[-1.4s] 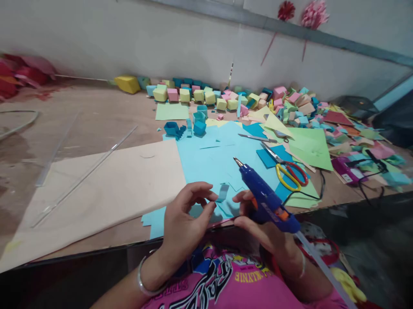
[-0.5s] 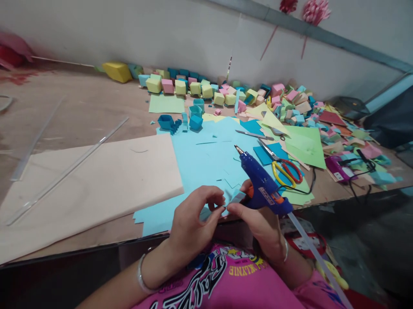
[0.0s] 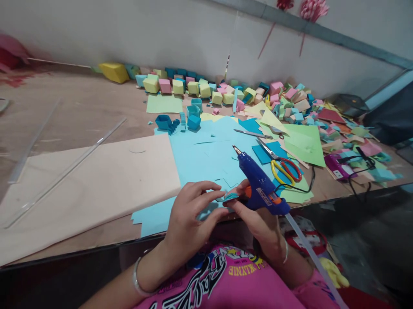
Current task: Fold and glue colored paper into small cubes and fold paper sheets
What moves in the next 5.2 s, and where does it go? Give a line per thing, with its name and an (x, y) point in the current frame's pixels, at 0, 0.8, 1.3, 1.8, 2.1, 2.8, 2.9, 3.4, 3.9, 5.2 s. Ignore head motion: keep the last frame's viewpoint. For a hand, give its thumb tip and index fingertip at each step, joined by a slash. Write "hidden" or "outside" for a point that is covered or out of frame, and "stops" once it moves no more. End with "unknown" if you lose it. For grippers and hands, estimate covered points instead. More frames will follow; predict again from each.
blue hot glue gun: (259, 182) (251, 182) (264, 210) (258, 217) (256, 216) (261, 200) (256, 194) (258, 185) (255, 188) (259, 186)
small light blue folded paper piece: (230, 198) (224, 206) (207, 186) (211, 189) (210, 188) (217, 196) (224, 202) (228, 205) (224, 207) hidden
left hand: (223, 205)/(227, 196) (216, 206)/(226, 208) (195, 197)/(203, 199) (194, 203)/(211, 202) (196, 202)/(208, 202) (201, 206)/(211, 209) (207, 210)/(217, 213) (211, 211)/(220, 214) (216, 211)/(221, 205) unknown
right hand: (228, 199)/(233, 191) (229, 203)/(231, 198) (242, 215)/(245, 214) (243, 215)/(247, 224) (241, 215)/(248, 225) (236, 219)/(241, 209) (227, 219)/(235, 202) (224, 208)/(232, 199) (225, 209)/(231, 201) (244, 208)/(245, 197)

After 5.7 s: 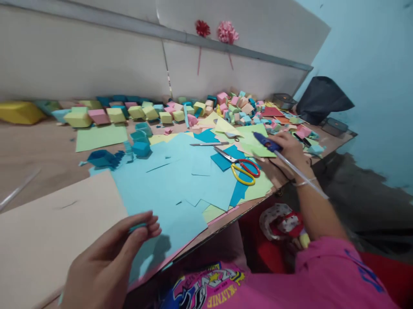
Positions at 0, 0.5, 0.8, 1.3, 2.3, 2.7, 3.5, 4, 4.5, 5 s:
small light blue folded paper piece: (137, 227) (122, 198) (142, 178) (145, 188) (159, 197) (140, 190) (155, 190) (152, 193) (151, 196) (154, 196)
left hand: (151, 224)/(148, 213) (133, 210)/(127, 193) (143, 189)/(141, 173) (142, 196)/(143, 175) (154, 205)/(161, 199) (143, 193)/(141, 188) (155, 201)/(153, 192) (153, 199)/(150, 188) (154, 199)/(149, 194) (155, 199)/(153, 195)
right hand: (272, 148)/(268, 140) (259, 127)/(256, 132) (184, 155)/(177, 149) (151, 184)/(154, 184) (163, 196)/(160, 198) (169, 178)/(172, 182) (160, 191)/(157, 192) (161, 192)/(159, 196) (157, 195)/(153, 196) (159, 197)/(156, 198)

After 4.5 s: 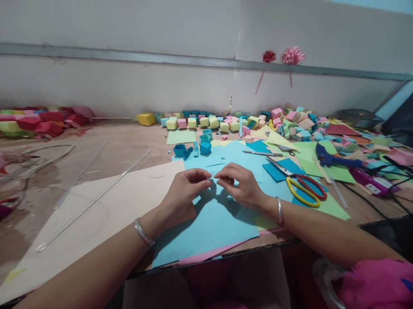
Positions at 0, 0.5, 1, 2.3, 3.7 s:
small light blue folded paper piece: (214, 180) (215, 182) (216, 187) (209, 176) (178, 177)
left hand: (216, 184)/(211, 178) (216, 184)/(214, 181) (217, 187)/(214, 187) (213, 180)/(212, 172) (178, 162)/(181, 156)
right hand: (219, 181)/(216, 180) (218, 184)/(217, 184) (221, 188)/(221, 191) (222, 175)/(219, 178) (353, 157)/(346, 157)

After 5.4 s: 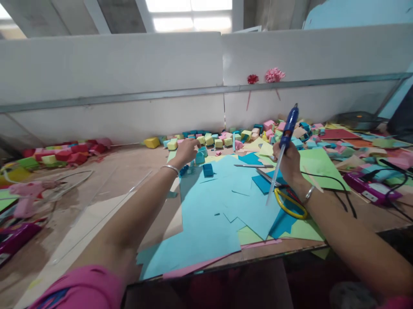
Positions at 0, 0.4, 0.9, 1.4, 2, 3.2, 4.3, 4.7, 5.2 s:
blue hot glue gun: (290, 127) (283, 130) (280, 132) (276, 135) (275, 135) (269, 145) (210, 161) (221, 171) (214, 154)
small light blue folded paper piece: (172, 195) (172, 195) (172, 195) (172, 195) (172, 195) (172, 195) (183, 200) (188, 198) (183, 191)
light blue hinged paper box: (201, 155) (202, 153) (195, 211) stops
dark teal zigzag paper strip: (185, 170) (185, 170) (185, 170) (180, 174) (174, 181) hidden hidden hidden hidden
left hand: (197, 150)/(199, 148) (203, 151)/(204, 148) (197, 200)/(197, 198) (191, 170)/(193, 164) (180, 183)/(184, 180) (198, 188)/(202, 185) (178, 200)/(189, 200) (185, 200)/(188, 200) (188, 195)/(188, 195)
right hand: (274, 144)/(275, 148) (273, 148)/(276, 148) (271, 150)/(274, 152) (269, 153)/(271, 151) (269, 153)/(271, 152) (261, 160)/(267, 164) (211, 175)/(215, 175) (223, 181)/(221, 174) (214, 167)/(217, 166)

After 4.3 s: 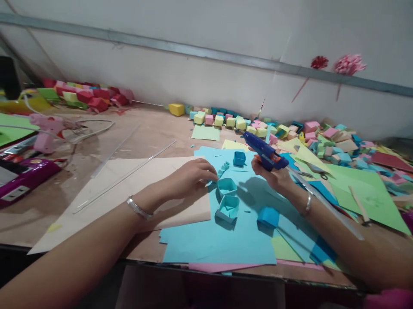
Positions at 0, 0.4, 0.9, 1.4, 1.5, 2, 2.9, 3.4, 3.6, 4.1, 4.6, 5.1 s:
blue hot glue gun: (263, 150) (274, 164) (285, 142) (261, 160) (262, 161) (262, 168) (259, 170) (260, 169) (260, 171) (260, 171) (277, 160) (289, 162)
small light blue folded paper piece: (210, 183) (213, 181) (209, 173) (211, 161) (211, 161) (213, 160) (217, 163) (218, 163) (219, 162) (219, 163) (217, 156) (221, 162)
left hand: (207, 182)/(220, 185) (213, 183)/(215, 184) (217, 179)/(218, 180) (219, 163)/(223, 159) (219, 163)/(222, 157) (220, 163)/(221, 158) (223, 166)/(222, 151) (224, 167)/(219, 155) (224, 165)/(217, 155) (225, 166)/(217, 155) (221, 157)/(223, 157) (228, 185)/(231, 191)
right hand: (253, 166)/(254, 167) (261, 176)/(260, 167) (260, 158)/(260, 157) (246, 176)/(250, 174) (246, 177)/(252, 175) (249, 180)/(252, 179) (252, 183)/(252, 184) (252, 182)/(253, 184) (252, 184)/(253, 186) (252, 184)/(252, 186) (257, 170)/(260, 171) (258, 171)/(260, 171)

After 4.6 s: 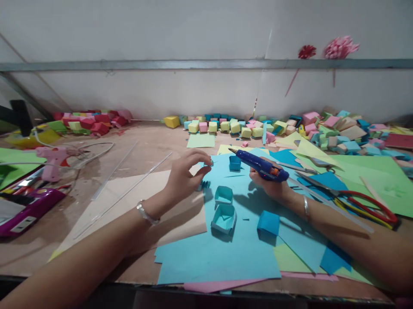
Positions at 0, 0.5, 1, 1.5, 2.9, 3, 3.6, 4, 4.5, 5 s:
blue hot glue gun: (260, 165) (262, 166) (257, 167) (259, 152) (357, 160) (359, 161) (365, 164) stops
small light blue folded paper piece: (210, 164) (216, 168) (223, 173) (230, 178) (222, 177) (223, 178) (232, 182) stops
left hand: (210, 167)/(212, 166) (222, 194)/(226, 200) (222, 190)/(224, 203) (221, 181)/(230, 188) (213, 182)/(221, 183) (216, 182)/(222, 183) (227, 189)/(233, 194) (226, 196)/(231, 204) (224, 182)/(229, 194) (226, 185)/(227, 179)
right hand: (252, 174)/(255, 175) (252, 175)/(255, 175) (247, 178)/(252, 178) (265, 165)/(265, 156) (338, 159)/(341, 155) (309, 159)/(310, 153) (237, 200)/(219, 176) (233, 205)/(224, 185) (238, 193)/(225, 186) (237, 191)/(226, 178)

